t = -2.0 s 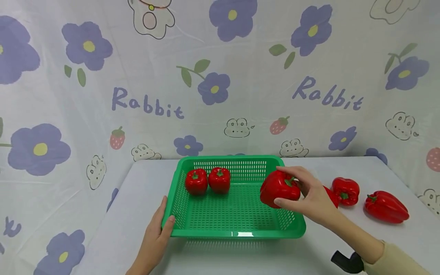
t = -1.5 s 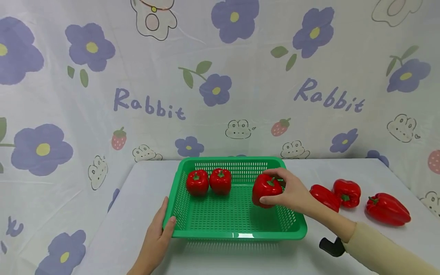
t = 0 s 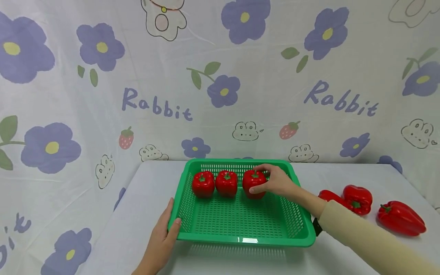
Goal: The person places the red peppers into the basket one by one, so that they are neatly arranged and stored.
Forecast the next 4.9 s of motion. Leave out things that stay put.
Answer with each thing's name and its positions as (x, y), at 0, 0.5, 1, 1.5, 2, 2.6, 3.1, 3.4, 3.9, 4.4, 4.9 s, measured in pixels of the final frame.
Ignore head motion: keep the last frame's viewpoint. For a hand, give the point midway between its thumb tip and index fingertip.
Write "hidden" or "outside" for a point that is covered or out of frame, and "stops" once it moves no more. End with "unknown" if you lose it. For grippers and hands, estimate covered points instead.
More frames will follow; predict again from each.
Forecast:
right hand: (253, 176) (253, 177) (253, 177) (252, 177) (253, 177) (271, 161) (327, 173) (331, 181) (318, 192) (318, 194) (321, 186)

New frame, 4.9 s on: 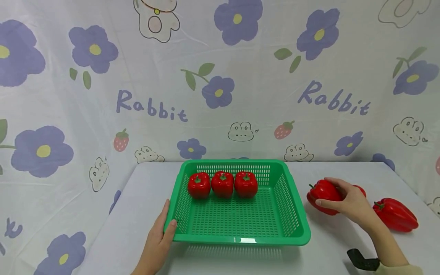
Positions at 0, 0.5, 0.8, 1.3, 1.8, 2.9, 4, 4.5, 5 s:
red bell pepper: (325, 197) (324, 193) (323, 192) (322, 192) (320, 190) (290, 190) (213, 201) (205, 201) (197, 207)
right hand: (316, 184) (317, 180) (317, 179) (316, 179) (316, 177) (290, 179) (221, 188) (214, 191) (207, 197)

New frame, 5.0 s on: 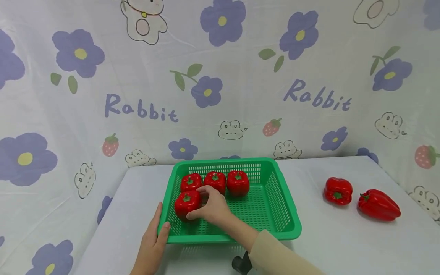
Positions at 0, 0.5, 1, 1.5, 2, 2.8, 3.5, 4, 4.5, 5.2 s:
right hand: (199, 196) (200, 199) (200, 198) (199, 198) (199, 198) (199, 199) (215, 188) (315, 186) (355, 191) (359, 190)

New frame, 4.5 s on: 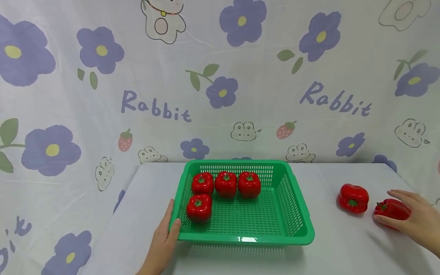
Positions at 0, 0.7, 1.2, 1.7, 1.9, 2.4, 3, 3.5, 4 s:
red bell pepper: (395, 214) (394, 214) (393, 214) (393, 212) (392, 211) (389, 210) (379, 207) (365, 206) (346, 202)
right hand: (371, 199) (375, 198) (376, 198) (379, 196) (379, 194) (376, 194) (365, 191) (352, 190) (334, 188)

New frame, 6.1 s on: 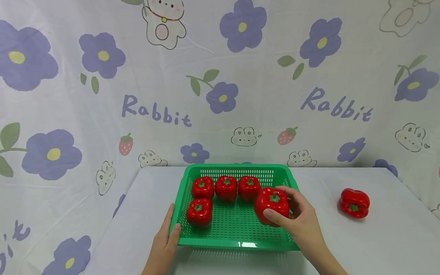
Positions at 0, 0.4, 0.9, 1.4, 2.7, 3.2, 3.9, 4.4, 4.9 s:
red bell pepper: (272, 206) (255, 208) (244, 203) (232, 200) (227, 203) (226, 204) (225, 209) stops
right hand: (270, 190) (255, 192) (245, 188) (234, 185) (228, 190) (228, 192) (228, 198) stops

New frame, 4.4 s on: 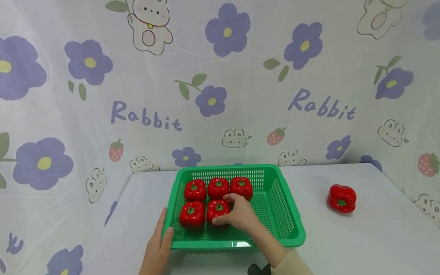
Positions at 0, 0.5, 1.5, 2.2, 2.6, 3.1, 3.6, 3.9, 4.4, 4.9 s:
right hand: (222, 202) (223, 201) (223, 199) (223, 197) (225, 190) (255, 177) (305, 178) (329, 179) (338, 183) (333, 188)

